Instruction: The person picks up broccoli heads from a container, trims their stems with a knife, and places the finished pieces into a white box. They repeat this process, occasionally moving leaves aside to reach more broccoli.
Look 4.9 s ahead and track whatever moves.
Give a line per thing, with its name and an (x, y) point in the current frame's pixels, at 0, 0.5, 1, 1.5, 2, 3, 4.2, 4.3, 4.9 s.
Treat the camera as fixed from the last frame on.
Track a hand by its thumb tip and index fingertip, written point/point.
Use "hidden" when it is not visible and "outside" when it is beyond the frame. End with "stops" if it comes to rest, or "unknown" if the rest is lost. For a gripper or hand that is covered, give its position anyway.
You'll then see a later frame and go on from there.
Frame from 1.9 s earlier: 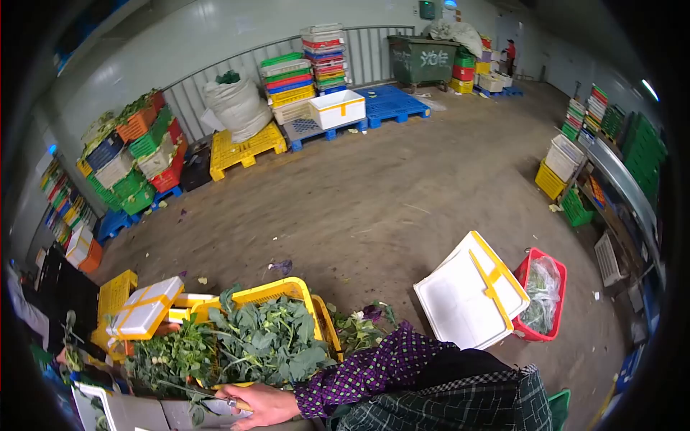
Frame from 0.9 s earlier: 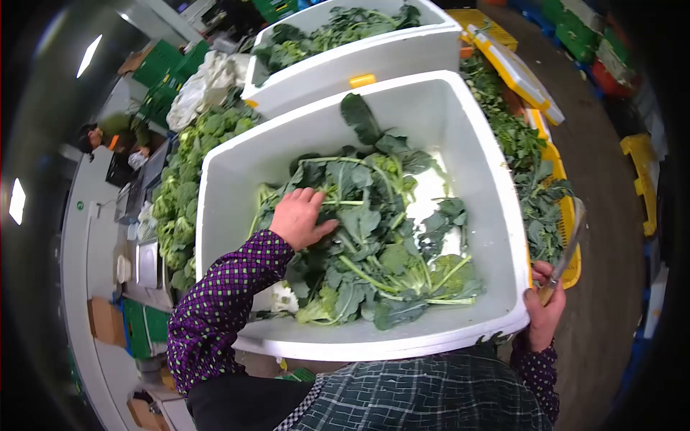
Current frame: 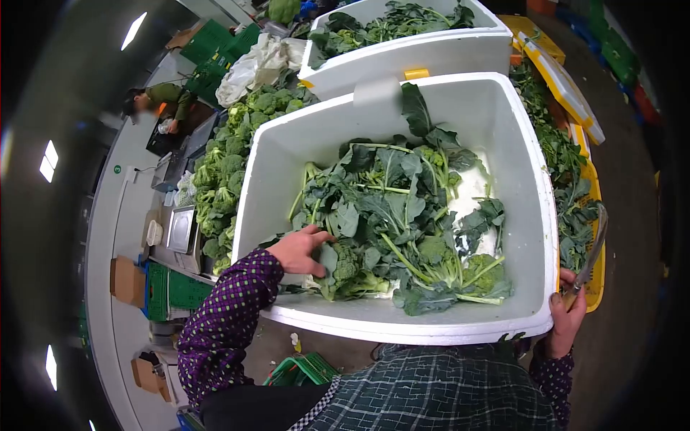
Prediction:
curved knife with wooden handle: (590, 262) (589, 265) (588, 266) (607, 252) (647, 224) (640, 257) (645, 210) (645, 207) (613, 255)
broccoli head: (345, 272) (348, 276) (348, 274) (391, 225) (638, 202) (617, 213) (617, 239) (607, 220) hidden
left hand: (321, 275)/(332, 236) (334, 287)/(349, 245) (326, 288)/(335, 249) (371, 257)/(385, 194) (619, 244)/(644, 172) (619, 237)/(600, 193) (598, 247)/(621, 194) (590, 236)/(607, 171) (294, 158)/(281, 134)
right hand: (553, 297)/(562, 271) (554, 298)/(562, 272) (553, 298)/(561, 271) (566, 287)/(582, 260) (639, 238)/(631, 230) (625, 261)/(631, 242) (621, 228)/(620, 224) (625, 207)/(620, 211) (578, 271)/(580, 269)

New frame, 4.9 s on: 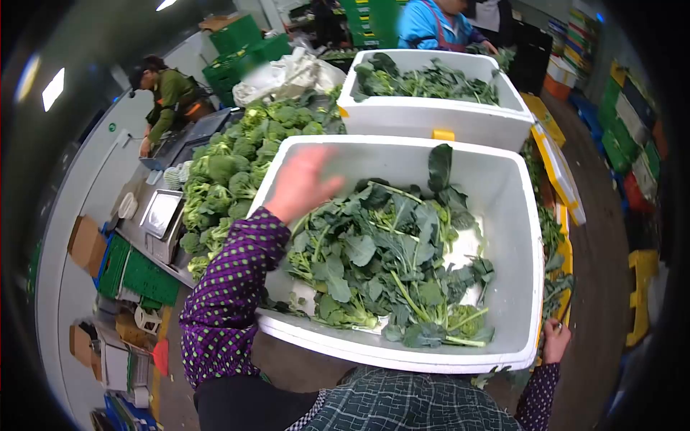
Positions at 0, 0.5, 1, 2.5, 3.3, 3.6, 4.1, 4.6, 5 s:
curved knife with wooden handle: (581, 314) (551, 339) (536, 321) (612, 274) (623, 302) (625, 310) (630, 312) (628, 314) (622, 313)
broccoli head: (305, 264) (324, 252) (315, 273) (617, 269) (630, 310) (637, 315) hidden (637, 319) (633, 313)
left hand: (338, 180)/(332, 154) (303, 269)/(302, 244) (317, 263)/(298, 252) (569, 214)/(558, 204) (598, 292)/(602, 268) (600, 309)/(612, 271) (601, 306)/(627, 282) (588, 319)/(613, 308) (587, 315)/(613, 306)
right hand: (549, 326)/(550, 325) (530, 357)/(533, 357) (523, 341)/(525, 342) (590, 294)/(599, 268) (559, 349)/(563, 341) (609, 324)/(610, 312) (607, 322)/(606, 317) (616, 311)/(610, 307) (605, 310)/(603, 308)

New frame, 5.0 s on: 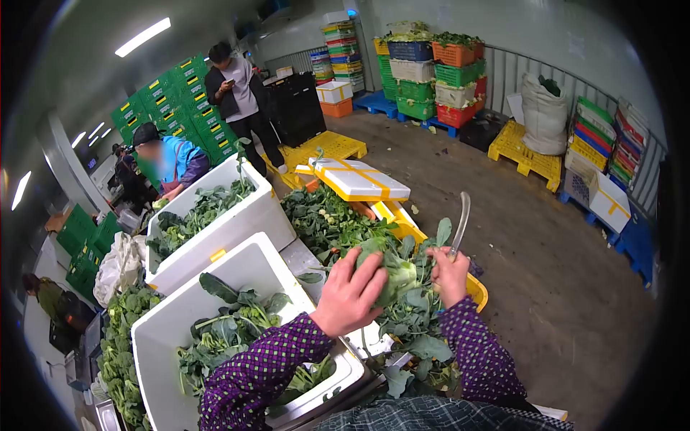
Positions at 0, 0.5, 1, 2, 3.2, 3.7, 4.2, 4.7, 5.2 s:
curved knife with wooden handle: (458, 235) (431, 243) (393, 254) (447, 303) (429, 301) (414, 295) (362, 239) (447, 269) (392, 259)
broccoli head: (386, 272) (412, 286) (313, 313) hidden hidden hidden hidden hidden hidden
broccoli head: hidden hidden hidden (210, 370) (221, 377) (188, 343) (323, 238) (386, 242) (364, 267)
left hand: (377, 300)/(386, 274) (372, 318)/(360, 268) (332, 339)/(282, 280) (220, 376)/(208, 370) (230, 399)/(216, 370) (187, 356)/(166, 329) (302, 247)/(298, 231) (369, 251)/(375, 243) (380, 287)/(361, 251)
right hand: (431, 257)/(432, 254) (436, 274)/(407, 271) (378, 284)/(363, 277) (433, 314)/(433, 311) (417, 318)/(417, 317) (406, 319)/(408, 316) (372, 259)/(376, 245) (437, 286)/(444, 274) (402, 267)/(406, 253)

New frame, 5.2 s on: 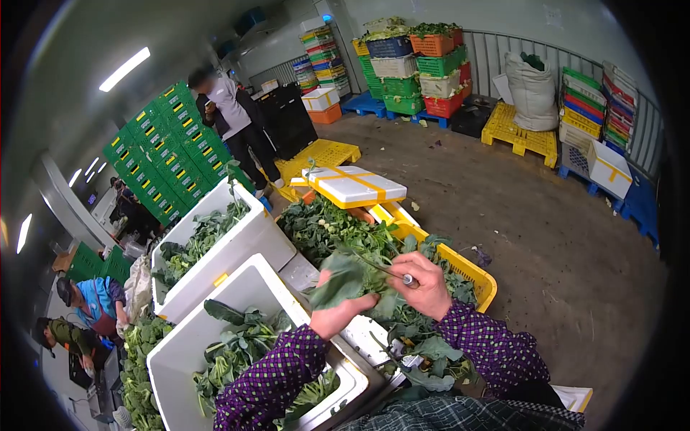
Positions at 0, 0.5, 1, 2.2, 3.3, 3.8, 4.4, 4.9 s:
curved knife with wooden handle: (383, 268) (404, 243) hidden (445, 330) (391, 235) (435, 254) (442, 244) (446, 237)
broccoli head: (356, 280) (364, 299) (194, 361) hidden hidden hidden hidden hidden
broccoli head: hidden hidden hidden (223, 389) (328, 265) (393, 267) (383, 253) (390, 265)
left hand: (374, 299)/(351, 264) (363, 327)/(358, 293) (209, 376)/(171, 349) (231, 409)/(221, 398) (312, 284)/(310, 267) (390, 273)/(391, 265) (376, 257)/(382, 257) (391, 280)/(375, 248)
right hand: (394, 276)/(397, 261) (393, 270)/(396, 271) (447, 294)/(446, 280) (446, 350)/(451, 348) (376, 261)/(365, 253) (428, 280)/(432, 264) (440, 309)/(445, 300) (433, 253)/(432, 256)

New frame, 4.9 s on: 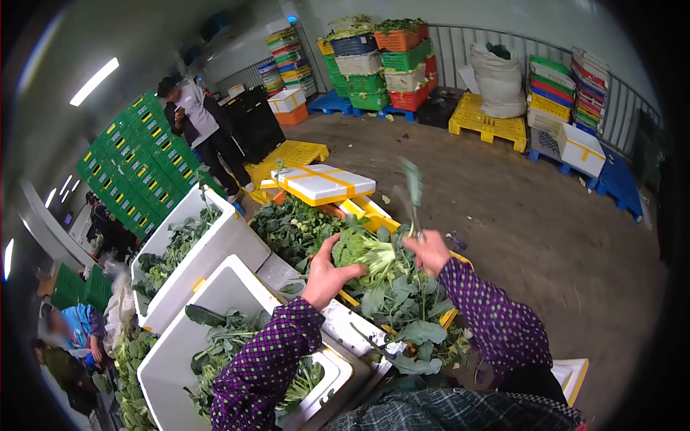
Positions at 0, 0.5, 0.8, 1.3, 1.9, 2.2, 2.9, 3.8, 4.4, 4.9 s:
curved knife with wooden handle: (415, 221) (391, 229) (400, 255) (409, 283) (442, 299) (412, 279) (405, 227) (416, 234) stops
broccoli head: (361, 252) (335, 261) (272, 305) hidden hidden hidden hidden hidden hidden hidden
broccoli head: hidden hidden hidden (198, 381) (203, 373) (163, 360) (356, 253) (359, 253) (394, 261) (379, 275)
left hand: (363, 266)/(345, 237) (336, 270)/(313, 249) (273, 319)/(245, 292) (176, 365)/(164, 355) (208, 383)/(203, 381) (183, 371)/(166, 361) (340, 265)/(326, 249) (355, 255)/(354, 259) (392, 290)/(367, 248) (382, 300)/(362, 253)
right hand: (403, 237)/(403, 241) (383, 258)/(388, 263) (417, 273)/(418, 269) (414, 307)/(415, 302) (444, 319)/(447, 314) (416, 301)/(421, 290) (382, 241)/(387, 246) (426, 299)/(431, 291) (417, 248)/(397, 254) (403, 245)/(386, 249)

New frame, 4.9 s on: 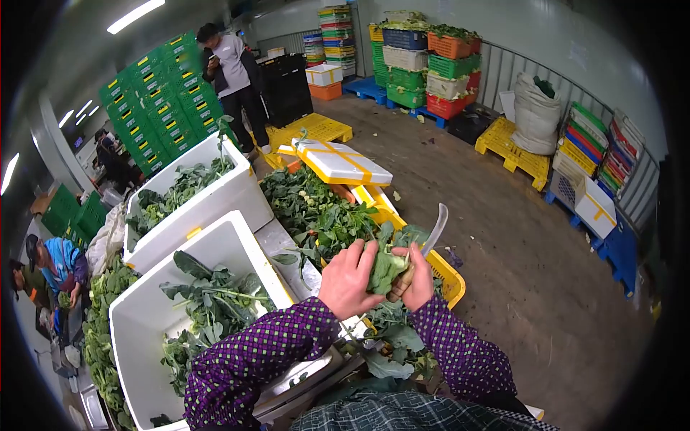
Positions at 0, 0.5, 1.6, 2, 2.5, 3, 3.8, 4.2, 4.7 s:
curved knife with wooden handle: (429, 244) (422, 236) (418, 281) (416, 294) (404, 303) (359, 262) (411, 235) (434, 223) (435, 214)
broccoli head: hidden hidden (159, 369) (184, 353) (182, 350) (164, 254) (385, 229) (400, 221) (387, 251)
left hand: (379, 295)/(374, 243) (366, 288)/(381, 267) (99, 320)/(76, 306) (173, 352)/(171, 341) (177, 351)/(172, 339) (176, 261)/(173, 244) (373, 230)/(378, 234) (388, 215)/(396, 215) (381, 259)/(365, 231)
right hand: (413, 246)/(394, 246) (400, 256)/(400, 264) (429, 303)/(432, 288) (419, 321)/(422, 315) (407, 327)/(412, 322) (356, 287)/(359, 275) (418, 258)/(427, 253) (422, 248)/(430, 238) (415, 229)/(408, 240)

